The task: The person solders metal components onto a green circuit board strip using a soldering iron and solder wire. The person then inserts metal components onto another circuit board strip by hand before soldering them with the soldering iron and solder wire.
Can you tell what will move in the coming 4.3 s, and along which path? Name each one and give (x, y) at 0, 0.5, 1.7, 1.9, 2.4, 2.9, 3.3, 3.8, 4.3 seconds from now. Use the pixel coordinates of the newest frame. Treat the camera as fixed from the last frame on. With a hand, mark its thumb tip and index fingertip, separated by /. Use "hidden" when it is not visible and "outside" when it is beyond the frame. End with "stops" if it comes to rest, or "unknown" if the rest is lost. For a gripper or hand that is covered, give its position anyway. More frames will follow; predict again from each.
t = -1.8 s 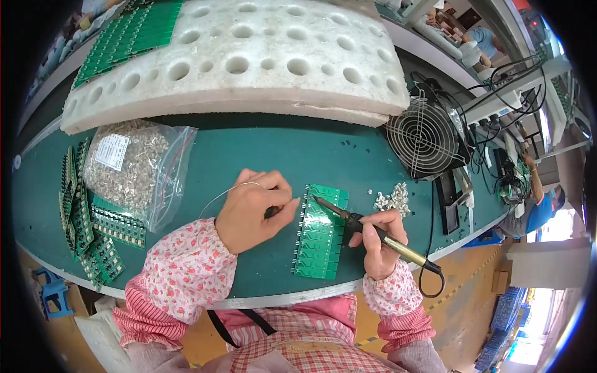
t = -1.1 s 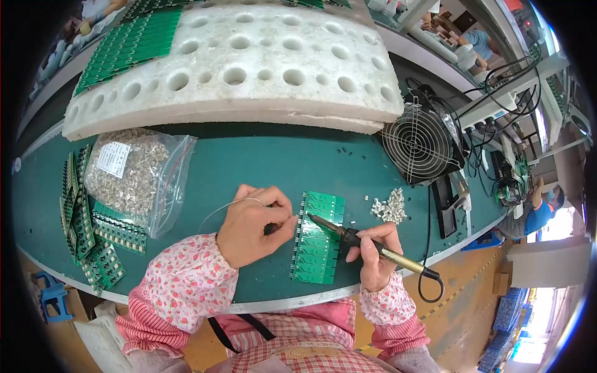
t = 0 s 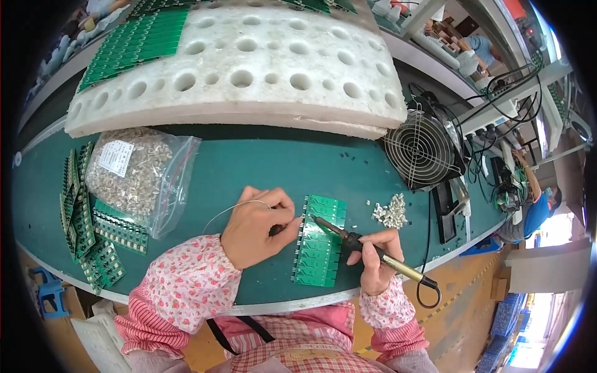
soldering iron: (373, 250) (371, 250) (372, 257) (371, 256) (371, 257) (371, 257) (369, 257) (374, 259) (346, 278)
solder wire: (251, 200) (255, 201) (251, 206) (254, 206) (254, 206) (255, 208) (255, 207) (251, 205) (253, 272)
left hand: (294, 224)/(283, 228) (297, 223)/(280, 230) (292, 234)/(279, 238) (294, 234)/(281, 237) (294, 233)/(282, 237) (295, 234)/(284, 235) (295, 235)/(284, 236) (291, 231)/(285, 229) (292, 290)/(277, 287)

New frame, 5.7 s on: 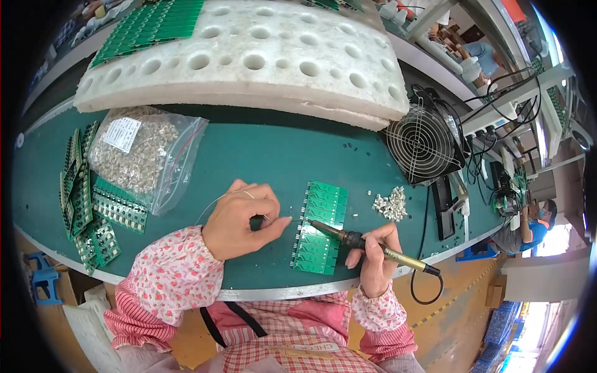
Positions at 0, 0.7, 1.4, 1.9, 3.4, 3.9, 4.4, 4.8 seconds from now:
soldering iron: (372, 246) (373, 247) (371, 250) (374, 258) (372, 259) (371, 258) (368, 262) (374, 264)
right hand: (368, 237)/(370, 238) (368, 239)/(370, 238) (362, 241)/(366, 240) (374, 252)/(373, 250) (364, 252)/(368, 251) (363, 250)/(366, 249) (360, 254)/(364, 252) (369, 258)/(370, 255)

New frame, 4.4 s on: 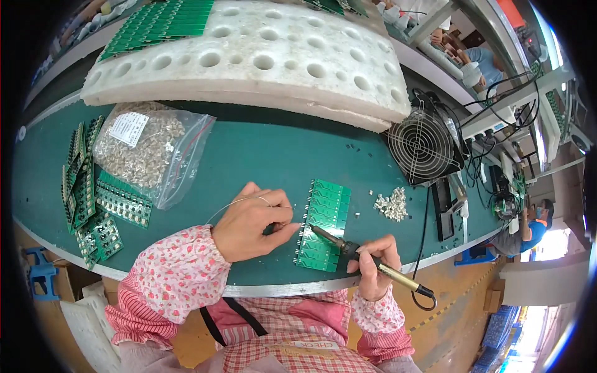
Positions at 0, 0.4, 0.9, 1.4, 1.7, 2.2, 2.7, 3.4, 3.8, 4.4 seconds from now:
soldering iron: (369, 259) (376, 262) (369, 266) (366, 266) (366, 266) (368, 264) (367, 265) (371, 270) (368, 270) (366, 275)
solder wire: (252, 197) (248, 195) (250, 200) (253, 200) (252, 202) (254, 202) (255, 204) (254, 205) stops
left hand: (294, 229)/(275, 230) (290, 229)/(273, 231) (287, 235)/(272, 238) (288, 236)/(278, 237) (289, 237)/(278, 237) (291, 237)/(281, 237) (293, 237)/(282, 236) (292, 243)/(277, 243) stops
right hand: (362, 252)/(365, 250) (371, 255)/(371, 254) (367, 260)/(366, 258) (363, 259)/(364, 258) (362, 260)/(363, 259) (364, 259)/(365, 257) (363, 259)/(365, 257) (371, 264)/(371, 262) (365, 264)/(366, 263) (360, 268)/(363, 269)

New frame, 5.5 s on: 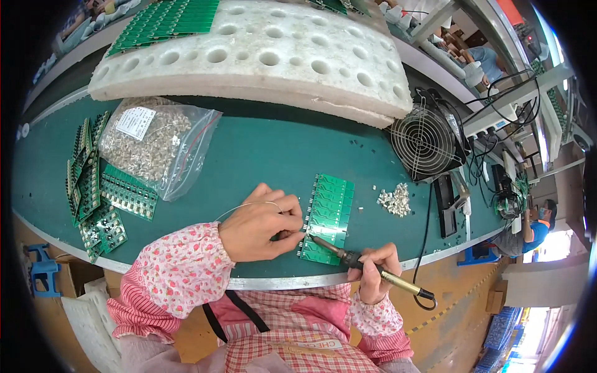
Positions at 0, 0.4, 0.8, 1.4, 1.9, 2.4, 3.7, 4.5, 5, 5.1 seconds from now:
soldering iron: (370, 266) (371, 267) (374, 270) (369, 274) (368, 275) (369, 272) (372, 277) stops
solder wire: (262, 202) (263, 203) (259, 201) (263, 208) (263, 209) (263, 209) (262, 215) stops
left hand: (296, 239)/(286, 236) (297, 239)/(287, 236) (294, 241)/(279, 241) (292, 248)/(284, 245) (294, 249)/(288, 245) (294, 248)/(286, 244) (291, 255)/(285, 252) (292, 255)/(289, 254) stops
right hand: (365, 260)/(368, 259) (366, 261)/(367, 259) (375, 264)/(374, 262) (364, 267)/(366, 266) (362, 268)/(364, 269) (367, 266)/(366, 265) (372, 271)/(372, 271) (365, 274)/(364, 272) (370, 273)/(368, 272) (370, 271)/(369, 270)

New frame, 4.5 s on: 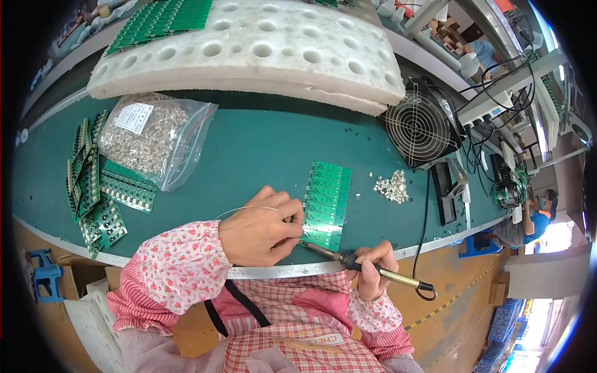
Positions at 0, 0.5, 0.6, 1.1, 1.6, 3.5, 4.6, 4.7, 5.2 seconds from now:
soldering iron: (367, 266) (369, 265) (369, 264) (367, 265) (366, 267) (367, 194) (381, 226) stops
solder wire: (262, 207) (260, 204) (260, 203) (262, 209) (256, 197) hidden (246, 197) stops
left hand: (290, 243)/(287, 242) (291, 241)/(286, 238) (292, 241)/(287, 238) (292, 245)/(287, 241) (290, 233)/(285, 228) unknown
right hand: (364, 261)/(363, 260) (369, 259)/(368, 259) (369, 258)/(368, 258) (362, 259)/(363, 259) (360, 260)/(362, 261) (335, 197)/(360, 163) (359, 222)/(378, 207) (358, 223)/(378, 207) (363, 220)/(380, 205)

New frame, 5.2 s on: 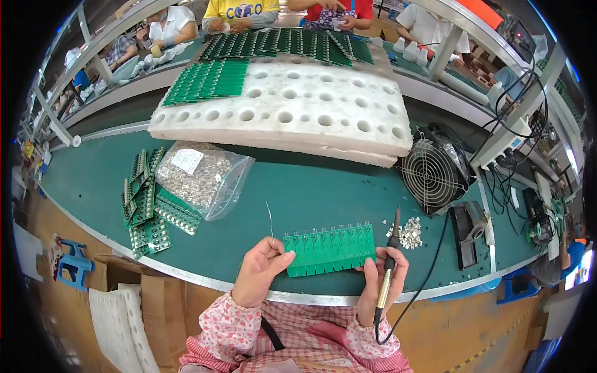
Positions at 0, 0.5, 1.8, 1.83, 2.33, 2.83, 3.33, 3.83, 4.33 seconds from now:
soldering iron: (389, 266) (389, 267) (355, 301) (354, 302) (348, 302) (339, 312) (337, 314) (356, 308) (370, 238)
solder wire: (272, 233) (273, 239) (238, 253) (238, 253) (241, 257) (240, 257) (241, 257) (237, 254) (228, 250)
green circuit board strip: (330, 250) (332, 253) (318, 255) stops
left hand: (290, 256)/(284, 254) (294, 261)/(285, 258) (274, 269)/(266, 284) (275, 270)/(266, 284) (277, 277)/(267, 285) (277, 277)/(267, 284) (280, 275)/(270, 283) (273, 268)/(265, 282) (261, 255)/(263, 275)
right hand: (370, 261)/(388, 248) (371, 262)/(388, 248) (347, 293)/(345, 292) (346, 294)/(344, 294) (340, 293)/(338, 294) (328, 304)/(327, 302) (328, 305)/(328, 301) (344, 301)/(341, 299) (351, 241)/(362, 219)

